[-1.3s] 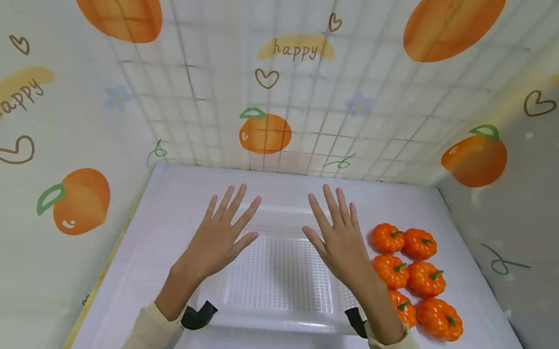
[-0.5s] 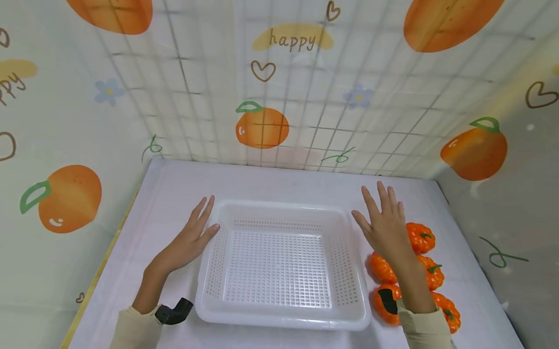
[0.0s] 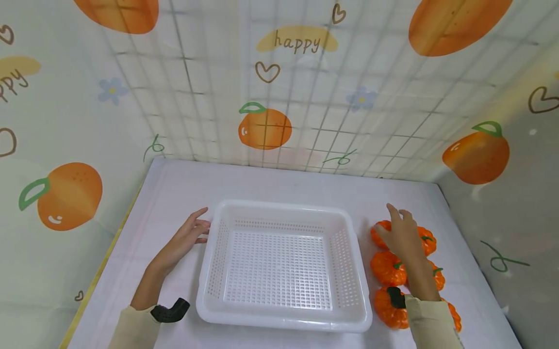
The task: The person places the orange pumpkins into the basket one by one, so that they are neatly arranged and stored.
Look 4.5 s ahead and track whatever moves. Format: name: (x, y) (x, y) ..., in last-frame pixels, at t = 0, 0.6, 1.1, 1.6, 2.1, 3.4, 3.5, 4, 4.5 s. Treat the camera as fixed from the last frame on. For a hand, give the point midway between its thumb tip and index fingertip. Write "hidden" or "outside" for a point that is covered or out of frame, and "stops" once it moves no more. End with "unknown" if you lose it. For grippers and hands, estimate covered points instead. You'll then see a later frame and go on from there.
small orange pumpkin: (382, 234) (380, 232) (381, 231) (379, 214) (354, 193) (258, 217) (253, 220) (244, 234) (243, 240)
right hand: (395, 214) (394, 229) (395, 228) (392, 210) (367, 190) (275, 216) (271, 220) (260, 234) (259, 238)

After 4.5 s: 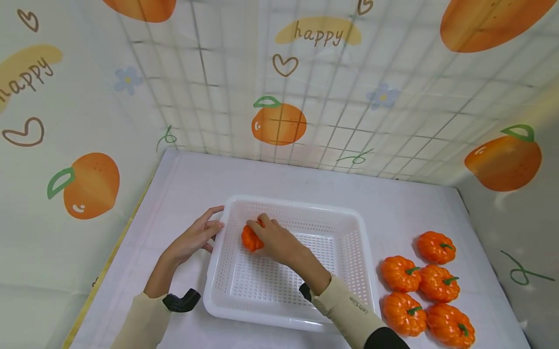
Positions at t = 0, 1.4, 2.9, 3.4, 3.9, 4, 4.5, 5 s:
small orange pumpkin: (436, 247) (436, 247) (431, 245) (430, 245) (427, 239) (425, 236) (407, 213) (387, 198)
right hand: (268, 236) (346, 204) (439, 235) (438, 237) (437, 231) (434, 227) (417, 204) (395, 190)

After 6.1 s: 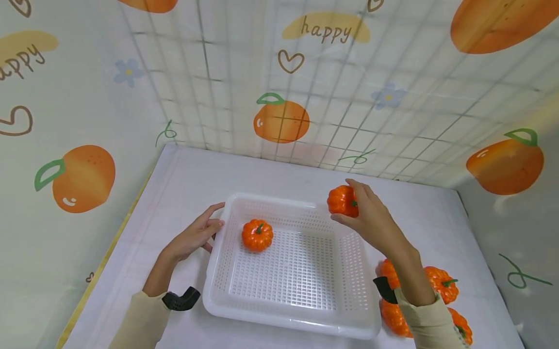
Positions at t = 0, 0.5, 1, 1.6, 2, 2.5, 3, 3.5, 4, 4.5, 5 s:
small orange pumpkin: (343, 203) (324, 209) (301, 222) (290, 237) stops
right hand: (355, 198) (335, 207) (314, 221) (302, 237) (302, 238) (304, 234) (325, 224) (359, 220) (397, 232) (409, 251) (404, 257)

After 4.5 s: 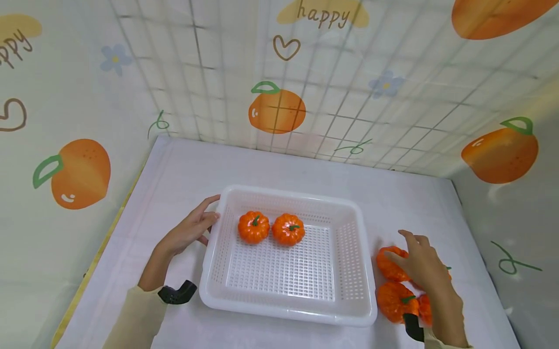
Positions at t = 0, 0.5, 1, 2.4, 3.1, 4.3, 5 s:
small orange pumpkin: (392, 264) (391, 263) (392, 261) (386, 220) (359, 217) (322, 231) (319, 236)
right hand: (404, 241) (399, 247) (400, 248) (391, 211) (367, 210) (332, 228) (329, 231)

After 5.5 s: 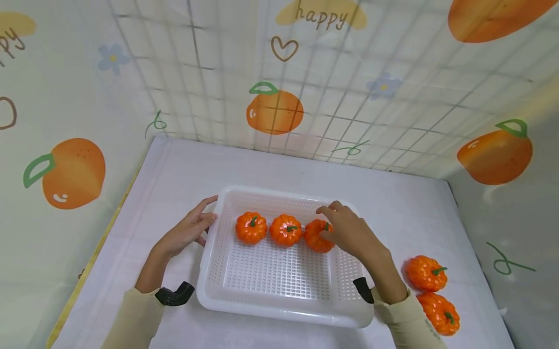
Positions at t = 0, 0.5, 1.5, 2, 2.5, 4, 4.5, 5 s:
small orange pumpkin: (426, 273) (426, 273) (426, 273) (426, 273) (422, 269) (417, 255) (412, 244) (404, 234)
right hand: (336, 222) (371, 212) (428, 242) (431, 250) (429, 259) (429, 251) (430, 241) (425, 232)

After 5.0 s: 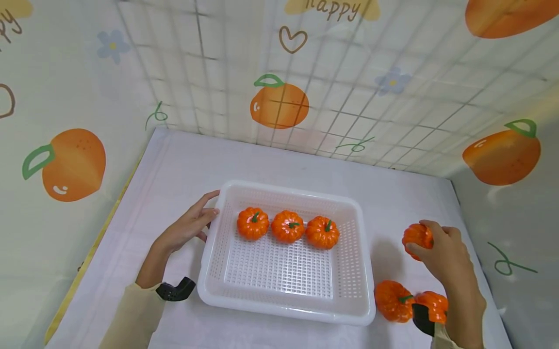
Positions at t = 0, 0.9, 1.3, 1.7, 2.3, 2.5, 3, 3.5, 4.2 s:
small orange pumpkin: (418, 241) (395, 224) (377, 213) (355, 211) (314, 217) (299, 222) (280, 232) (259, 249) (246, 257)
right hand: (428, 233) (402, 219) (384, 210) (363, 209) (324, 220) (312, 223) (292, 235) (273, 252) (262, 261)

